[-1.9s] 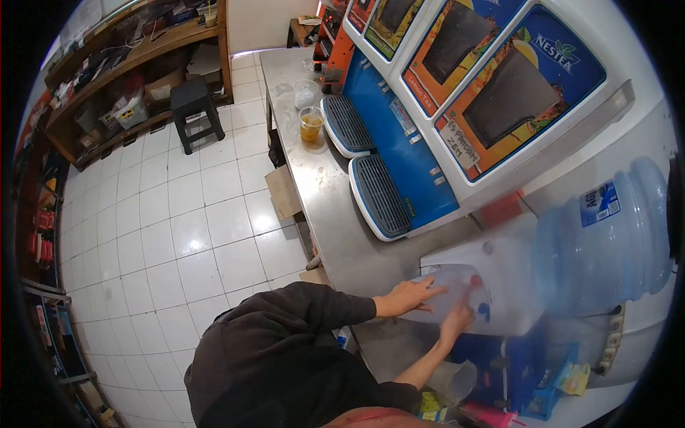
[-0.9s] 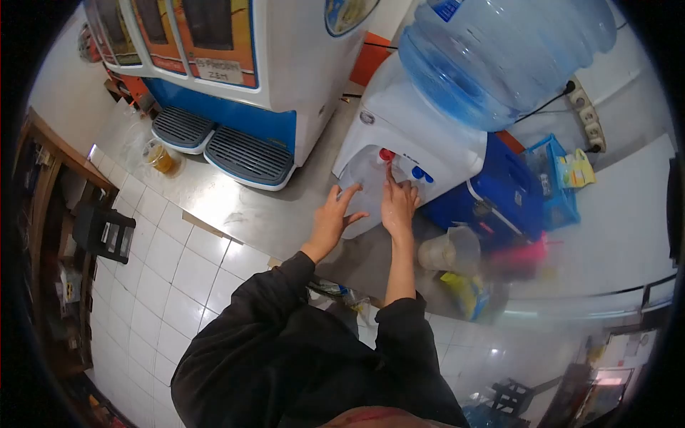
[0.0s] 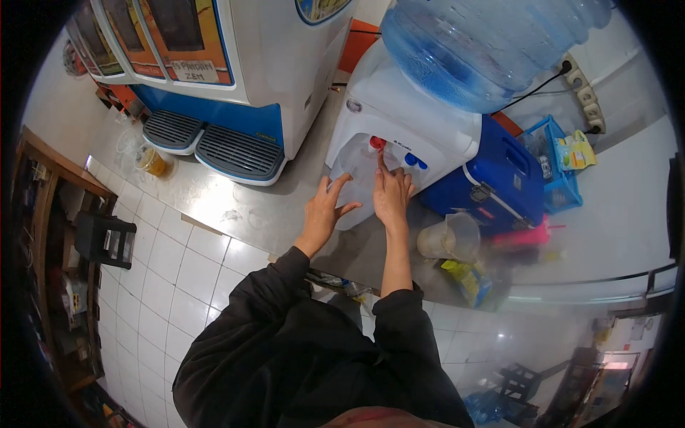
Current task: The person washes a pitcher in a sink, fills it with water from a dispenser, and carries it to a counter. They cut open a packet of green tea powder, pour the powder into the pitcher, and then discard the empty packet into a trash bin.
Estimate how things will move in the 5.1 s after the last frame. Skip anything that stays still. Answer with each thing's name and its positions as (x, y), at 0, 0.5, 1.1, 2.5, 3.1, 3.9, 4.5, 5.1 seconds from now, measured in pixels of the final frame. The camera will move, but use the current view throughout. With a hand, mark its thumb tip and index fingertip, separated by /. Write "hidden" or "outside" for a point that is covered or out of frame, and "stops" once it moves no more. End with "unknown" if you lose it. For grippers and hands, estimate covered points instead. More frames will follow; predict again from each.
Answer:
clear plastic pitcher: (354, 187) (354, 186) (353, 186) (366, 197) stops
right hand: (379, 171)/(382, 154) (379, 171)/(382, 153) (379, 171)/(382, 154) (387, 174)/(393, 159) stops

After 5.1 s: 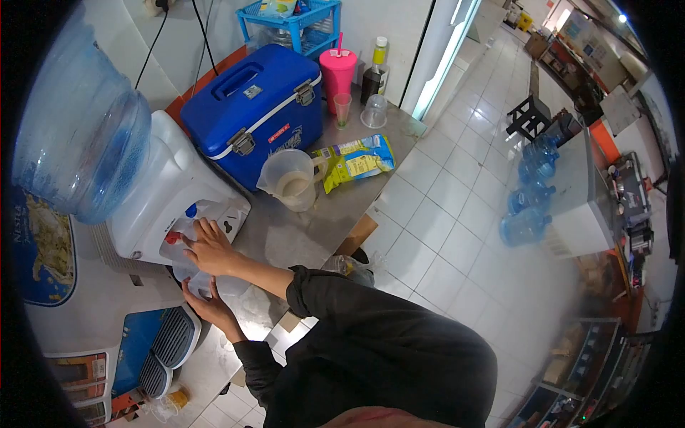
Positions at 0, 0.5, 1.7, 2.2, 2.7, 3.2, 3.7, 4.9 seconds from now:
clear plastic pitcher: (204, 274) (204, 275) (196, 281) (194, 288) (192, 286) (193, 288) (195, 286) (213, 274)

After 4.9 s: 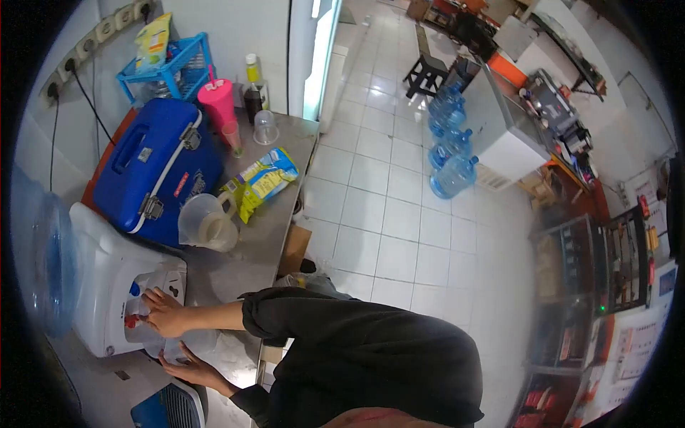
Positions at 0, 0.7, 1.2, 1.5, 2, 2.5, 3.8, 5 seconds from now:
clear plastic pitcher: (177, 339) (173, 339) (172, 340) (173, 340) (172, 339) (161, 341) stops

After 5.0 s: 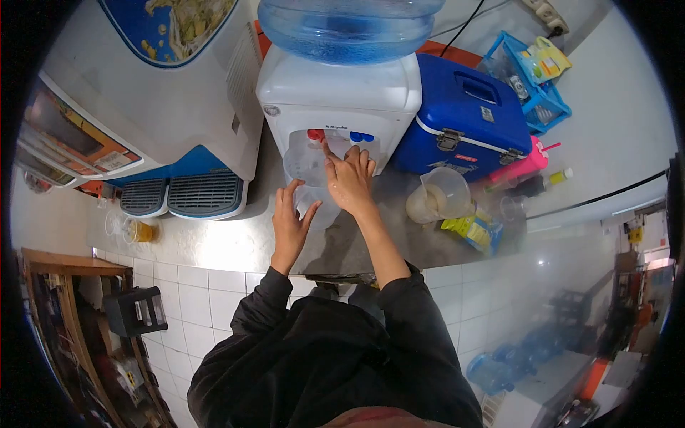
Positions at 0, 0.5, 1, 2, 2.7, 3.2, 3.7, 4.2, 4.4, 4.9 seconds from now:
clear plastic pitcher: (309, 178) (313, 184) (339, 196) (354, 212) stops
yellow-green and blue tea powder packet: (475, 229) (475, 229) (475, 229) (517, 222) (514, 216) (513, 201) hidden hidden hidden (492, 204)
left hand: (318, 202)/(299, 179) (322, 203)/(303, 180) (347, 220)/(329, 213) (462, 215)/(454, 211) (522, 213)/(524, 207) (524, 191)/(521, 184) (516, 187)/(516, 182) (507, 187)/(507, 183) (511, 192)/(511, 187) (523, 214)/(525, 209)
right hand: (330, 161)/(327, 145) (332, 161)/(328, 143) (443, 235)/(445, 217) (529, 215)/(524, 217) (532, 230)/(530, 221) (523, 213)/(524, 208) (514, 208)/(512, 204) (515, 207)/(512, 205) (517, 209)/(513, 210) (515, 216)/(512, 215)

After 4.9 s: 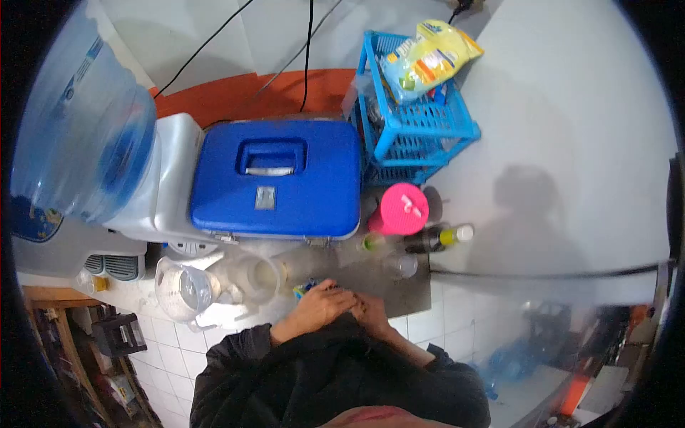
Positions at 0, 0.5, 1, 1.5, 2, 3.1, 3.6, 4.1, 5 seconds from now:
yellow-green and blue tea powder packet: (310, 290) (338, 319) (320, 338) (330, 338) (326, 338) (498, 410) (541, 407) outside outside
left hand: (343, 309)/(351, 301) (342, 318)/(345, 312) (335, 337)/(341, 334) (331, 332)/(339, 329) (334, 329)/(340, 327) (499, 403)/(504, 404) (540, 407)/(545, 406) outside unknown
right hand: (349, 301)/(352, 298) (371, 308)/(364, 306) (344, 327)/(349, 329) (360, 323)/(358, 321) (340, 328)/(344, 326) (505, 407)/(503, 406) (532, 408)/(530, 408) outside unknown

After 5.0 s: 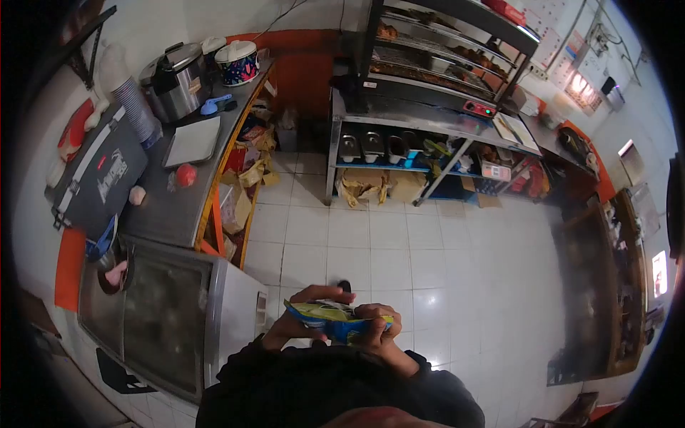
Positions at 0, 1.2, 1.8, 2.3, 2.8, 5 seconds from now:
yellow-green and blue tea powder packet: (337, 321) (224, 94) (274, 72) (282, 83) (282, 90) (238, 119)
black-handled scissors: (227, 107) (226, 95) (292, 52) (289, 56) (289, 65) hidden
left hand: (327, 337)/(341, 292) (219, 93)/(221, 96) (268, 68)/(268, 72) (276, 76)/(275, 82) (274, 84)/(272, 92) (237, 119)/(233, 125)
right hand: (374, 315)/(360, 316) (233, 103)/(232, 102) (299, 80)/(300, 77) (293, 78)/(300, 78) (296, 85)/(302, 86) (242, 103)/(241, 97)

